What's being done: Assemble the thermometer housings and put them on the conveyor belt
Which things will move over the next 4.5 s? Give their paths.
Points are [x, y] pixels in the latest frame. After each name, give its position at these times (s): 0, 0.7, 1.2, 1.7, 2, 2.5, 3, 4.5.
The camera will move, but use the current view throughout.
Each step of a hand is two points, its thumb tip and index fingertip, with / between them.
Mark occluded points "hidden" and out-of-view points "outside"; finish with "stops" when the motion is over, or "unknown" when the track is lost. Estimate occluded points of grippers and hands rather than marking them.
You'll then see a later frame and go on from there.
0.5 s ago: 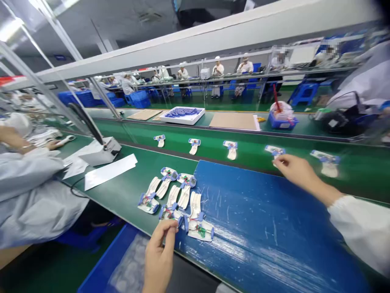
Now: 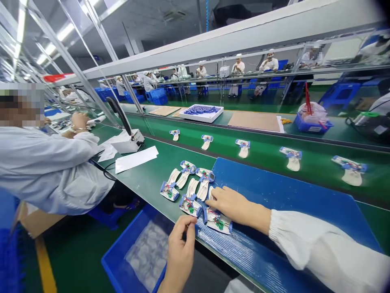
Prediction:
white and blue thermometer housing: [218, 220] [236, 229] [246, 234] [246, 233] [253, 233] [252, 229] [255, 229] [259, 218]
left hand: [193, 223]/[197, 224] [234, 226]/[230, 219] [243, 241]/[247, 227] [244, 238]/[247, 226] [247, 240]/[253, 227] [246, 234]/[250, 225] [237, 222]/[239, 217] [235, 207]/[241, 215]
right hand: [214, 203]/[210, 205] [246, 233]/[244, 225] [254, 235]/[245, 231] [256, 235]/[247, 232] [259, 226]/[253, 230] [262, 237]/[261, 244] [261, 231]/[255, 230] [262, 226]/[256, 224]

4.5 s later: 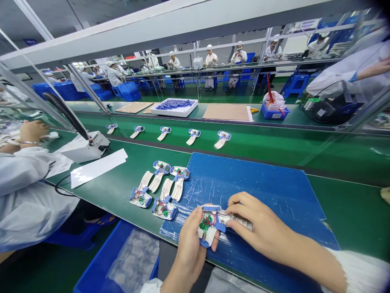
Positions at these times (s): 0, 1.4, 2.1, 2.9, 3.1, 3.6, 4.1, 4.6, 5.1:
white and blue thermometer housing: [213, 223] [275, 149] stops
white and blue thermometer housing: [165, 206] [165, 209] [165, 227] [206, 232] [205, 238] [211, 238] [208, 237] [207, 234] [214, 239]
left hand: [205, 206]/[212, 212] [157, 213]/[156, 219] [155, 226]/[154, 219] [197, 244]/[202, 220] [206, 249]/[207, 225] [210, 247]/[214, 227] [208, 244]/[213, 228] [207, 241]/[210, 226] [215, 248]/[220, 229]
right hand: [230, 220]/[226, 219] [260, 144]/[261, 156] [182, 223]/[173, 213] [211, 237]/[205, 231] [217, 240]/[212, 237] [221, 242]/[215, 237] [218, 239]/[213, 235] [219, 239]/[211, 238] [219, 226]/[219, 237]

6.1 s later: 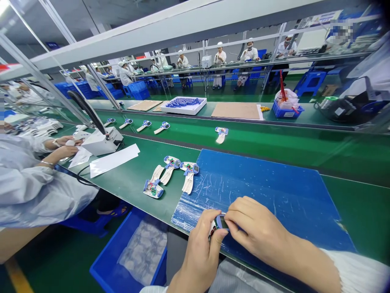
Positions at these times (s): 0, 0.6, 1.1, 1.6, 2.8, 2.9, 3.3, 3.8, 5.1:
white and blue thermometer housing: [219, 223] [217, 219] [220, 224] [219, 223] [299, 151] [305, 145] stops
white and blue thermometer housing: [154, 186] [154, 186] [154, 186] [154, 186] [152, 189] [152, 188] [148, 191] [135, 209] [216, 222]
left hand: [220, 229]/[223, 214] [217, 222]/[215, 209] [210, 217]/[218, 209] [216, 220]/[224, 215] [147, 191]/[145, 196] [148, 190]/[147, 197] [145, 194]/[143, 199] [138, 209]/[140, 206] [216, 224]/[220, 209]
right hand: [229, 219]/[226, 227] [230, 225]/[224, 222] [234, 228]/[226, 231] [230, 227]/[222, 228] unknown

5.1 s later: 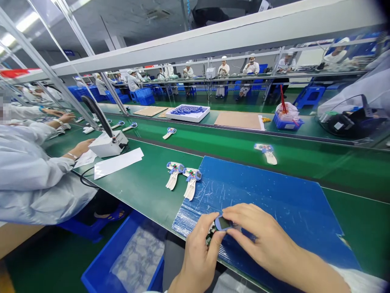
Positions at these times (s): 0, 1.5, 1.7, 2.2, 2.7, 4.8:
white and blue thermometer housing: [220, 227] [228, 231] [228, 230] [232, 227] [239, 224] [298, 140]
white and blue thermometer housing: [192, 179] [192, 179] [192, 179] [192, 179] [192, 179] [209, 181]
left hand: [218, 231]/[223, 216] [216, 220]/[226, 218] [216, 219]/[227, 218] [216, 221]/[227, 218] [220, 224]/[229, 220] [219, 201]/[211, 200]
right hand: [233, 227]/[223, 220] [240, 234]/[232, 235] [240, 234]/[232, 235] [241, 236]/[233, 237] [245, 238]/[233, 239] [223, 198]/[219, 193]

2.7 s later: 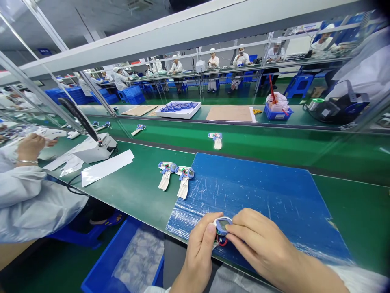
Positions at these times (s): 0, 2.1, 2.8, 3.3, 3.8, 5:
white and blue thermometer housing: [222, 229] [187, 137] stops
white and blue thermometer housing: [185, 177] [201, 179] [235, 229] [229, 223] [229, 226] [228, 231]
left hand: [211, 224]/[222, 217] [211, 199]/[203, 198] [241, 229]/[238, 219] [234, 225]/[234, 216] [235, 231]/[232, 218] [242, 238]/[243, 226]
right hand: [236, 236]/[225, 238] [214, 197]/[211, 190] [248, 248]/[241, 236] [243, 229]/[234, 216] [244, 232]/[234, 223] [250, 243]/[236, 236]

